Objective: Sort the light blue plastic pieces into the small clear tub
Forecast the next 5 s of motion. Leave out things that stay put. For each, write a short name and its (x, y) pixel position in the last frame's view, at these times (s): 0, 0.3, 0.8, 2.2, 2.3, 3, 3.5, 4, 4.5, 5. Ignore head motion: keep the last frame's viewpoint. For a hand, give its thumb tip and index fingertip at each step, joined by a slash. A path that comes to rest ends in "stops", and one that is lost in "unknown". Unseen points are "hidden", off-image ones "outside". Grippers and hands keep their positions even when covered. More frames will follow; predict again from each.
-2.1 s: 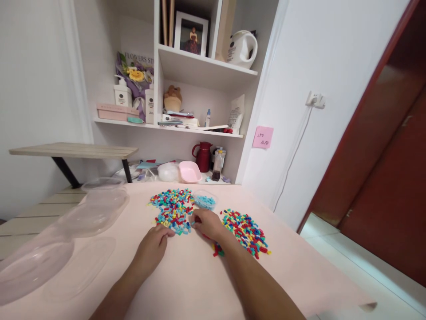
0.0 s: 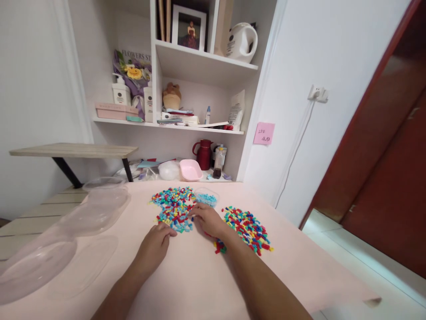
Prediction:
right hand: (198, 219)/(188, 218) (197, 221)/(191, 223) (191, 227)/(188, 224) (209, 196)/(205, 193) (217, 192)/(212, 187) (274, 228)/(268, 219) (268, 221)/(263, 215) unknown

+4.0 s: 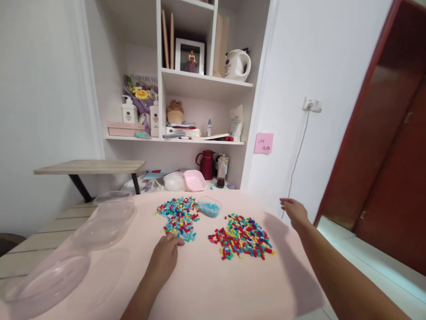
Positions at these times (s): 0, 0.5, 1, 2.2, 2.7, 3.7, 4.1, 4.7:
pile of red, yellow, green and dark blue pieces: (243, 236) (243, 236) (253, 232) (244, 238) (246, 229) stops

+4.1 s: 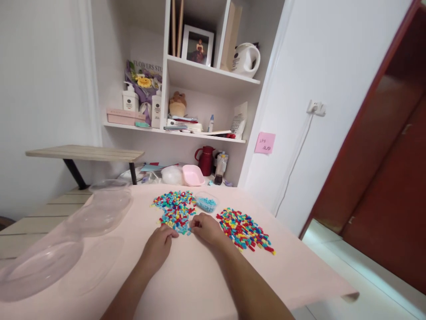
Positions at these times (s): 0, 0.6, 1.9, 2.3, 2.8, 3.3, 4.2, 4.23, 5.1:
right hand: (195, 231)/(193, 229) (201, 230)/(198, 228) (202, 217)/(195, 218) (199, 223)/(193, 223) (201, 232)/(194, 226) (201, 230)/(198, 228) (199, 218)/(194, 211) (199, 218)/(194, 212) (205, 225)/(203, 226)

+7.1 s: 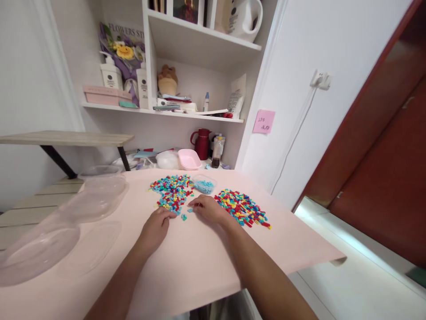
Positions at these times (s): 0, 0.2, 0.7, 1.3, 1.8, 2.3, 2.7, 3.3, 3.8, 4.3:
right hand: (195, 209)/(188, 206) (195, 213)/(190, 210) (196, 214)/(195, 211) (210, 178)/(205, 176) (191, 214)/(186, 211) (192, 210)/(191, 208) (213, 178)/(209, 175) (183, 216)/(182, 214) (192, 203)/(187, 206) (199, 200)/(194, 201)

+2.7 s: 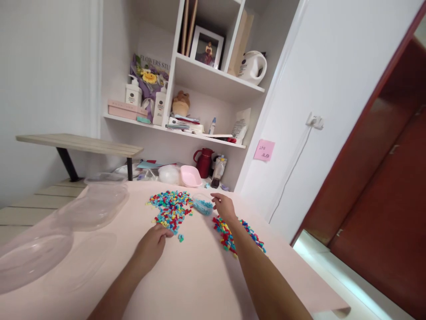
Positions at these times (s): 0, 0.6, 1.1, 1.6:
right hand: (215, 199)/(211, 195) (182, 235)/(181, 233) (192, 223)/(186, 225) (199, 220)/(194, 220)

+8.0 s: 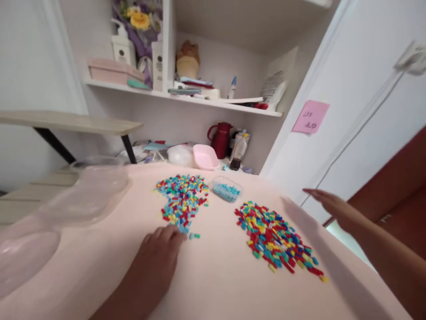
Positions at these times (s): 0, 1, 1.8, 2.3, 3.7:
pile of mixed plastic pieces with light blue: (182, 197) (177, 201) (181, 212) (177, 215) (179, 217)
left hand: (173, 250)/(187, 242) (156, 202)/(159, 187) (151, 206)/(150, 193) (148, 205)/(144, 191) (146, 201)/(148, 193)
right hand: (310, 192)/(302, 192) (187, 180)/(190, 172) (180, 180)/(174, 181) (152, 187)/(150, 185) (168, 181)/(165, 180)

